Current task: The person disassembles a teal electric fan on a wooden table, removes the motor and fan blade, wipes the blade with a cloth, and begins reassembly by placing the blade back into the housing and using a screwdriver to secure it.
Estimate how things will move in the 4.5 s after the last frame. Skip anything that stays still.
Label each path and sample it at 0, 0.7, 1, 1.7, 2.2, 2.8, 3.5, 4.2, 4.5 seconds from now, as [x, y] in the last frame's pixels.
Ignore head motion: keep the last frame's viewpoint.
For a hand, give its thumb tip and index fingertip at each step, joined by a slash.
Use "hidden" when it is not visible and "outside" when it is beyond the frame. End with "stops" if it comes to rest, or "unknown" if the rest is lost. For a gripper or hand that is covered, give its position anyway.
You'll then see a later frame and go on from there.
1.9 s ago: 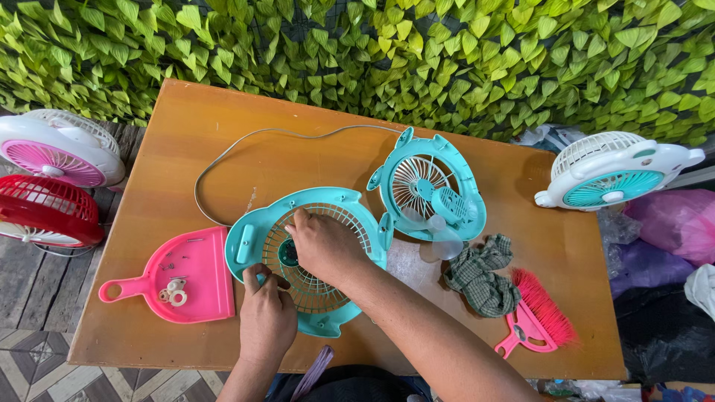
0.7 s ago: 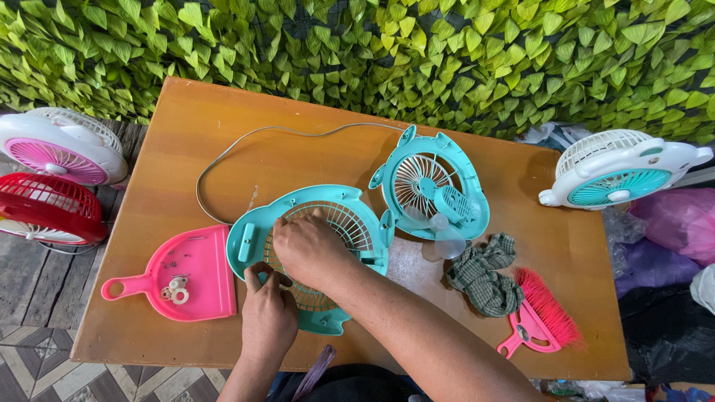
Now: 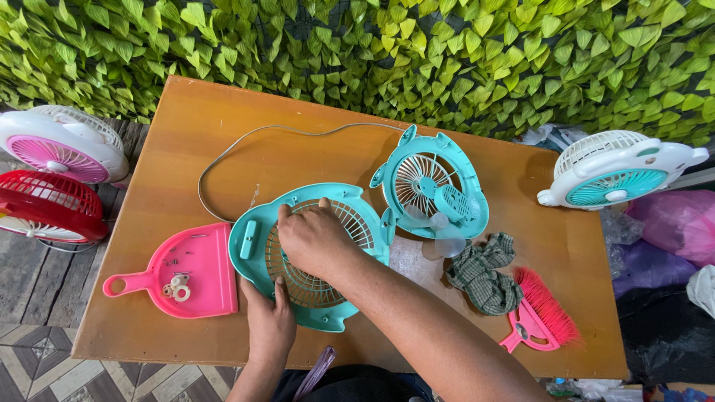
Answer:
left hand: [279, 280]/[255, 262] [281, 282]/[264, 274] stops
right hand: [298, 239]/[291, 210] [300, 239]/[292, 225] [294, 244]/[290, 230] [280, 241]/[283, 228] [278, 247]/[285, 217] [278, 250]/[292, 232] [295, 246]/[297, 233] [289, 237]/[296, 228] [319, 242]/[324, 240]

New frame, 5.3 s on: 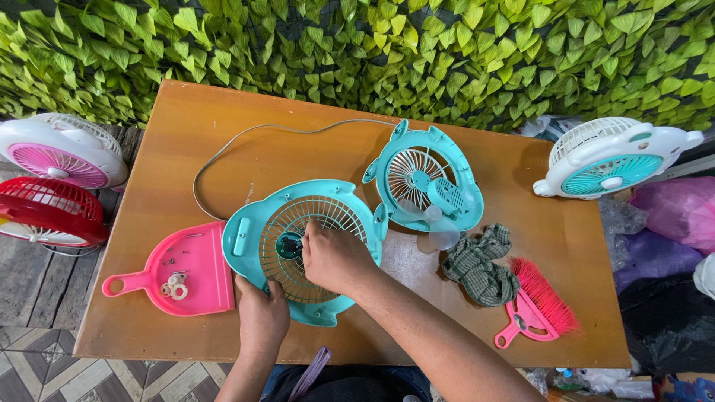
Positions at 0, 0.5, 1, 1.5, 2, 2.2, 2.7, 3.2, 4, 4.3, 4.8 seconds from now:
yellow and black screwdriver: hidden hidden hidden hidden hidden hidden [365, 238] [360, 256] [345, 255] hidden hidden
left hand: [272, 279]/[255, 272] [274, 280]/[253, 271] [274, 280]/[251, 272] [276, 279]/[255, 273] [276, 281]/[253, 274] [277, 280]/[256, 274] [286, 283]/[269, 278] [281, 286]/[263, 270] stops
right hand: [306, 240]/[317, 243] [285, 251]/[298, 251] [292, 263]/[290, 237] [283, 252]/[291, 231] [290, 270]/[291, 252] [286, 266]/[292, 246] [368, 226]/[365, 232] [351, 254]/[353, 254] [337, 258]/[346, 257] [314, 258]/[326, 257] [310, 256]/[323, 249]

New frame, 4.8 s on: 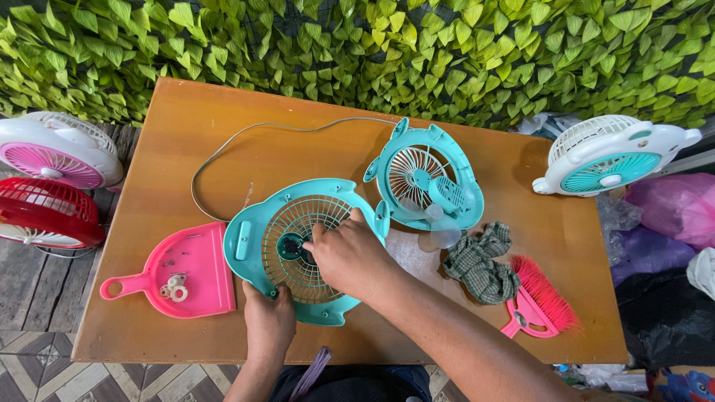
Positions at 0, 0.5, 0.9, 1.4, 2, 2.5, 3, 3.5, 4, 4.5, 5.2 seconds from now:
yellow and black screwdriver: hidden hidden hidden hidden hidden hidden hidden hidden hidden [378, 241] [414, 292]
left hand: [284, 285]/[266, 270] [284, 289]/[265, 274] [284, 283]/[265, 267] [284, 279]/[255, 250] [298, 276]/[301, 266] [300, 272]/[304, 260] [300, 273]/[302, 263] [304, 274]/[305, 258] [301, 270]/[300, 245] [309, 265]/[297, 254] [311, 268]/[301, 269]
right hand: [314, 256]/[327, 249] [323, 270]/[317, 262] [314, 266]/[313, 252] [325, 259]/[312, 239] [306, 256]/[314, 241] [324, 264]/[311, 242] [317, 262]/[317, 245] [311, 262]/[319, 244] [315, 257]/[316, 245] [376, 243]/[380, 238] [411, 303]/[420, 298]

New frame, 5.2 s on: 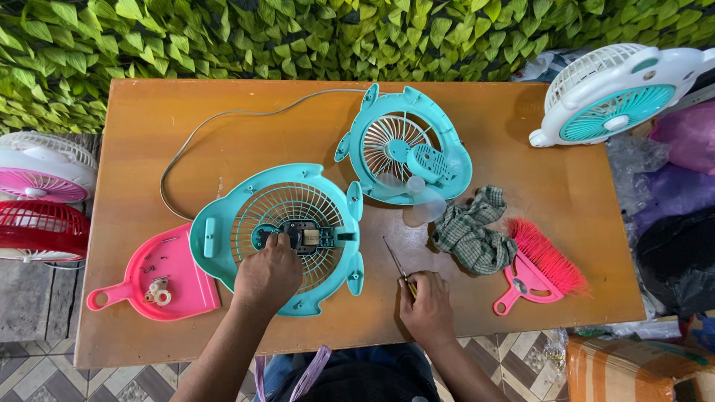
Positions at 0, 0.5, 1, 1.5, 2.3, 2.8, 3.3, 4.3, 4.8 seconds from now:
yellow and black screwdriver: [403, 274] [402, 260] [395, 261] [395, 262] [399, 257] stops
left hand: [291, 261]/[282, 263] [288, 260]/[287, 254] [286, 248]/[276, 258] [291, 255]/[282, 259] [297, 248]/[284, 250] [292, 254]/[287, 248] [289, 259]/[287, 247] [271, 242]/[282, 251] [277, 294]/[282, 311]
right hand: [401, 285]/[410, 280] [403, 279]/[410, 266] [401, 280]/[406, 264] [403, 278]/[406, 260] [408, 276]/[411, 255] [410, 275]/[412, 254] [411, 276]/[412, 255] [413, 274]/[416, 253] [411, 272]/[414, 259]

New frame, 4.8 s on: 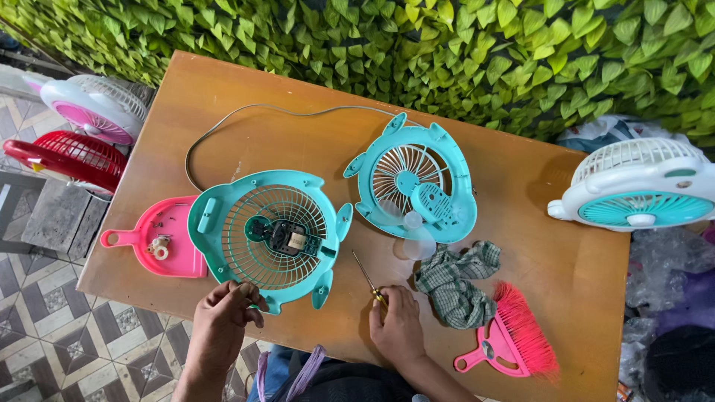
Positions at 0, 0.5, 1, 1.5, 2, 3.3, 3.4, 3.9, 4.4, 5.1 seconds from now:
yellow and black screwdriver: [371, 286] [398, 293] [396, 284] [345, 235] [292, 215] hidden hidden hidden hidden hidden
left hand: [242, 288]/[241, 305] [233, 284]/[241, 280] [273, 253]/[267, 237] [271, 250]/[269, 236] [270, 253]/[268, 235] [267, 252]/[264, 231] [264, 253]/[264, 233] [264, 257]/[268, 242] [262, 256]/[263, 233] [266, 253]/[265, 232]
right hand: [376, 304]/[383, 292] [405, 307]/[404, 299] [400, 299]/[401, 290] [351, 239]/[347, 237] [284, 219]/[288, 213] [263, 228]/[267, 223] [268, 232]/[265, 224] [260, 232]/[258, 212] [247, 229]/[265, 211] [267, 229]/[258, 215]

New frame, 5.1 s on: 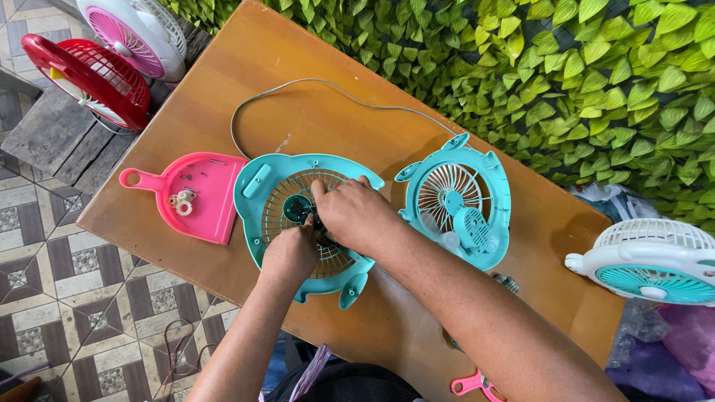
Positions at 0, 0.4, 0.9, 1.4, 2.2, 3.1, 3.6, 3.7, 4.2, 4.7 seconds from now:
left hand: [310, 236]/[311, 214] [310, 239]/[312, 225] [312, 239]/[311, 233] [310, 239]/[313, 217] [310, 237]/[314, 216] [313, 242]/[314, 234] [314, 242]/[315, 236] [314, 238]/[312, 229] [311, 237]/[313, 216] [308, 236]/[312, 211]
right hand: [335, 214]/[330, 198] [319, 215]/[335, 208] [331, 216]/[321, 193] [339, 219]/[333, 203] [320, 214]/[333, 205] [326, 214]/[325, 200] [316, 217]/[325, 195] [323, 212]/[321, 192] [335, 196]/[341, 190] [334, 219]/[333, 210]

